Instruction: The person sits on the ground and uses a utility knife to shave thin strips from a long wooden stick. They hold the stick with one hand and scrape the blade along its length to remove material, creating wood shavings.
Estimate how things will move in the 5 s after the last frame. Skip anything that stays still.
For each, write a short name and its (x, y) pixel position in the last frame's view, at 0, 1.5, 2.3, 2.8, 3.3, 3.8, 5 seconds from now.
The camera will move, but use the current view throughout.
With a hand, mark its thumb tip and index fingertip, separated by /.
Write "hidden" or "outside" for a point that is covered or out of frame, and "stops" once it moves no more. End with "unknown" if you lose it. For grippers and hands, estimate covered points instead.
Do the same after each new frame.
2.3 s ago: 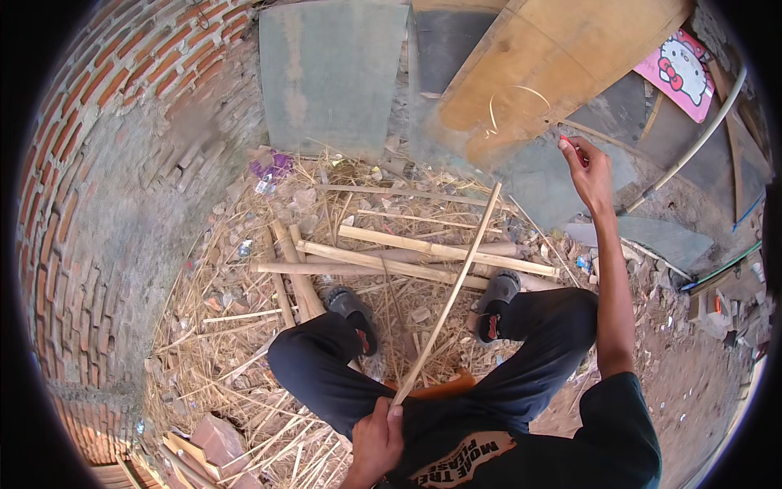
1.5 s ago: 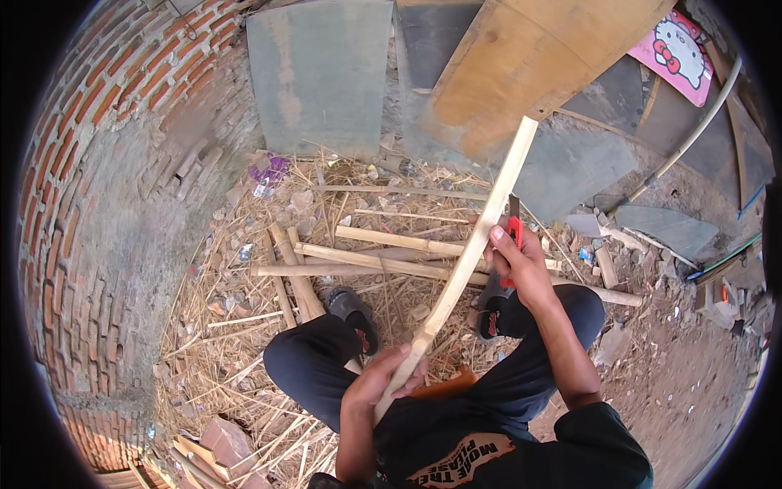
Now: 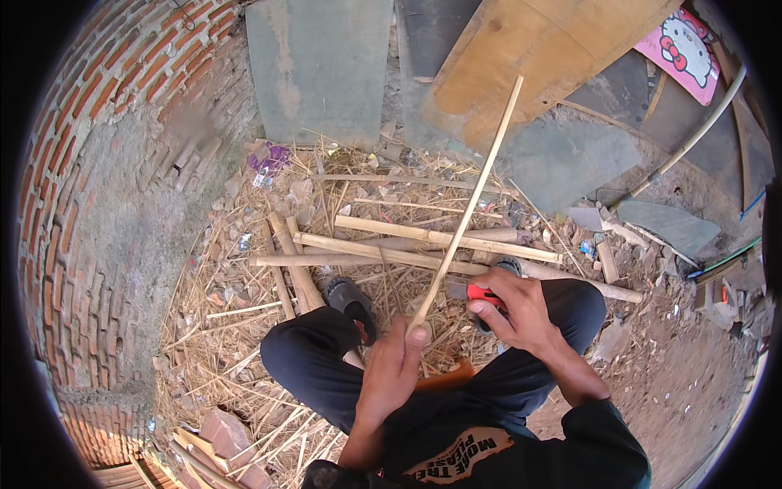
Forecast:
long flat bamboo stick: (457, 238) (455, 250) (457, 268) (459, 278) (443, 265) (448, 260) (455, 288)
red utility knife: (479, 292) (452, 313) (491, 261) (531, 189) (468, 289) (443, 325) (506, 248)
left hand: (422, 329)/(413, 332) (423, 329)/(415, 326) (422, 350)/(409, 333) (412, 371)/(400, 372) (405, 348)/(399, 348) (430, 345)/(411, 333) (420, 373)/(410, 372)
right hand: (468, 303)/(474, 284) (445, 327)/(451, 301) (481, 271)/(489, 250) (523, 192)/(529, 181) (461, 297)/(469, 279) (435, 340)/(441, 319) (497, 252)/(503, 235)

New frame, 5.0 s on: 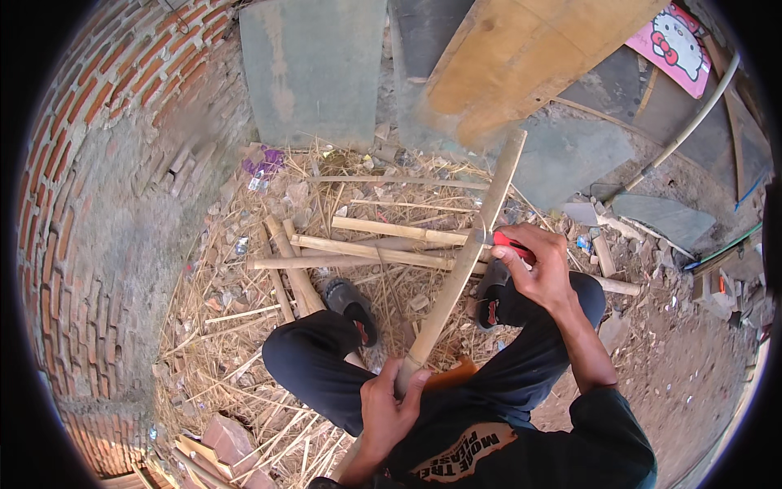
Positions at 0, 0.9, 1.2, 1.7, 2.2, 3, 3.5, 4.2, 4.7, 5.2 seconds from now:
long flat bamboo stick: (456, 284) (444, 245) (448, 245) (454, 267) (448, 244) (448, 243) (447, 245) (456, 266) (455, 241) (453, 236)
red utility knife: (505, 242) (456, 296) (441, 313) (502, 225) (445, 316) (445, 307) (445, 306) (535, 205) (441, 327) (437, 325)
left hand: (424, 370)/(414, 369) (406, 345)/(408, 349) (418, 341)/(411, 337) (419, 361)/(411, 360) (415, 343)/(410, 342) (412, 341)/(409, 344) (409, 346)/(406, 348) (412, 375)/(404, 376) (417, 345)/(411, 341) (415, 341)/(412, 334)
right hand: (496, 247)/(501, 230) (448, 308)/(455, 289) (435, 328)/(441, 308) (490, 235)/(496, 220) (438, 330)/(445, 308) (439, 319)/(442, 298) (440, 319)/(444, 297) (520, 209)/(524, 204) (434, 341)/(440, 319) (431, 340)/(437, 317)

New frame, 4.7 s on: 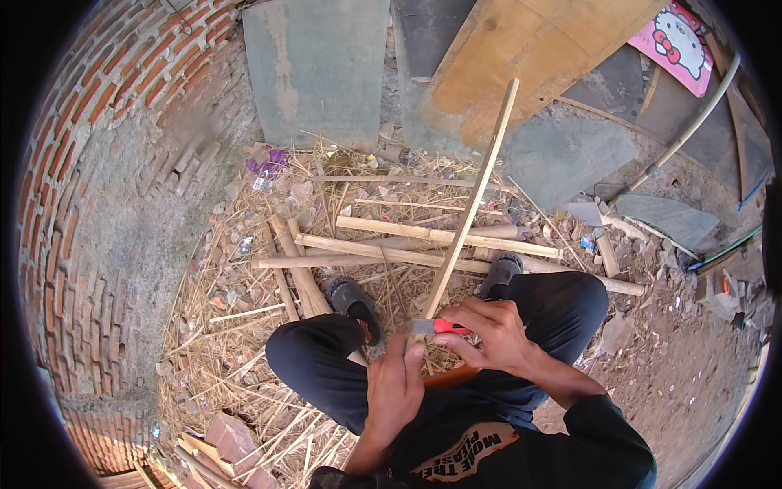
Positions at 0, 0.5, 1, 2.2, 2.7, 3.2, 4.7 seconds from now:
long flat bamboo stick: (458, 240) (456, 235) (455, 236) (458, 263) (457, 273) (419, 248) (460, 261)
red utility knife: (444, 325) (439, 323) (443, 316) (493, 242) (524, 159) (524, 196) (504, 220)
left hand: (420, 343)/(413, 339) (418, 339)/(415, 332) (414, 342)/(412, 344) (414, 367)/(410, 369) (401, 381)/(402, 394) (381, 349)/(397, 370) (420, 355)/(412, 355)
right hand: (436, 339)/(443, 317) (433, 338)/(440, 315) (437, 329)/(443, 305) (484, 251)/(491, 233) (518, 157)/(524, 154) (517, 206)/(523, 198) (492, 234)/(498, 219)

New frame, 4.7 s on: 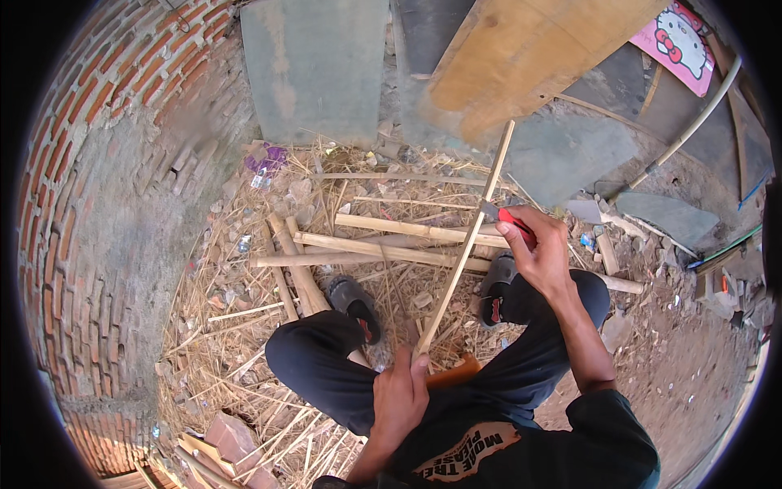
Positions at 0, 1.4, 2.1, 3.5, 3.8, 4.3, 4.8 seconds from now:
long flat bamboo stick: (462, 260) (447, 245) (451, 250) (334, 233) (103, 184) (183, 274) (279, 261)
red utility knife: (507, 219) (449, 296) (472, 260) (542, 181) (533, 222) (519, 229) (524, 232)
left hand: (422, 356)/(414, 355) (412, 343)/(405, 344) (410, 355)/(404, 356) (305, 355)/(321, 372) (138, 321)/(164, 317) (75, 321)/(92, 297) (169, 283)/(192, 267)
right hand: (495, 233)/(501, 218) (446, 309)/(450, 287) (464, 276)/(469, 252) (534, 193)/(543, 183) (530, 229)/(529, 213) (520, 232)/(510, 215) (524, 238)/(520, 217)

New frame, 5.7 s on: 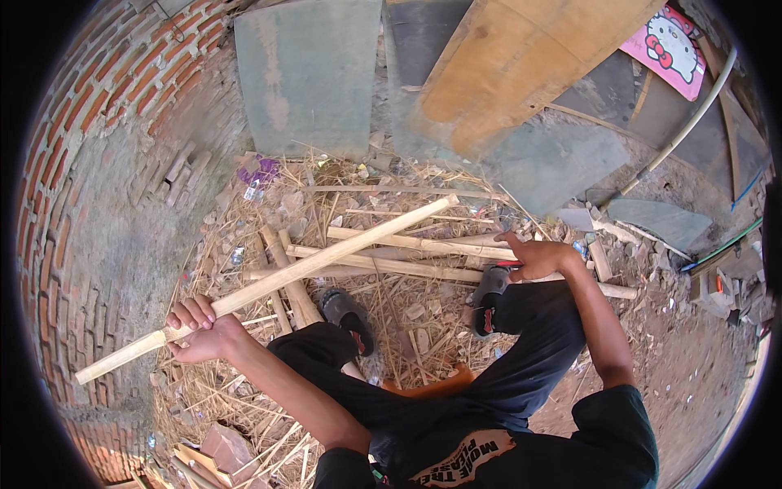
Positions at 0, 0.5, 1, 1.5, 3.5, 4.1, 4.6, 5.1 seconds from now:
long flat bamboo stick: (271, 282) (287, 274) (369, 226) (384, 217) (447, 203) (441, 206) (446, 204) (459, 195)
red utility knife: (507, 264) (504, 220) (569, 190) (586, 188) (440, 326) (430, 327) (439, 318) (481, 274)
left hand: (162, 338)/(176, 323) (177, 335)/(193, 318) (303, 278)/(317, 246) (394, 394)/(371, 367) (407, 344)/(411, 350) (414, 340)/(408, 344) (415, 342)/(410, 346) (408, 350)/(406, 353)
right hand: (507, 275)/(502, 237) (488, 195)/(473, 207) (570, 157)/(552, 160) (594, 156)/(575, 156) (436, 344)/(438, 314) (431, 342)/(432, 314) (437, 325)/(444, 301) (471, 286)/(479, 262)

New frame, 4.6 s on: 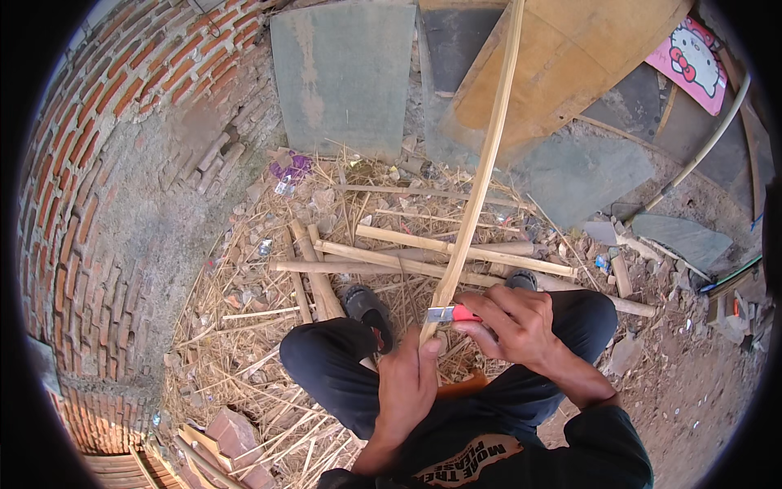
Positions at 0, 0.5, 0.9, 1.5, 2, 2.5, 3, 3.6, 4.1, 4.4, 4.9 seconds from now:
long flat bamboo stick: (474, 205) (487, 198) (488, 206) (488, 205) (488, 205) (503, 210) (488, 205) (489, 214) (494, 216) (493, 215) (497, 207)
red utility knife: (461, 314) (504, 274) (454, 330) (456, 332) (461, 328) (550, 224) (465, 330) (460, 323) stops
left hand: (435, 336)/(430, 342) (427, 345)/(425, 349) (442, 343)/(434, 340) (440, 336)/(442, 335) (445, 337)/(439, 336) (448, 358)/(436, 350) (444, 342)/(435, 339) (442, 336)/(435, 339) (447, 341)/(433, 347) (445, 343)/(428, 357) (442, 350)/(435, 350)
right hand: (458, 321)/(467, 297) (493, 286)/(502, 263) (450, 343)/(456, 317) (452, 344)/(461, 320) (456, 341)/(464, 314) (527, 244)/(536, 228) (457, 342)/(466, 316) (456, 335)/(464, 313) (463, 329)/(471, 307) stops

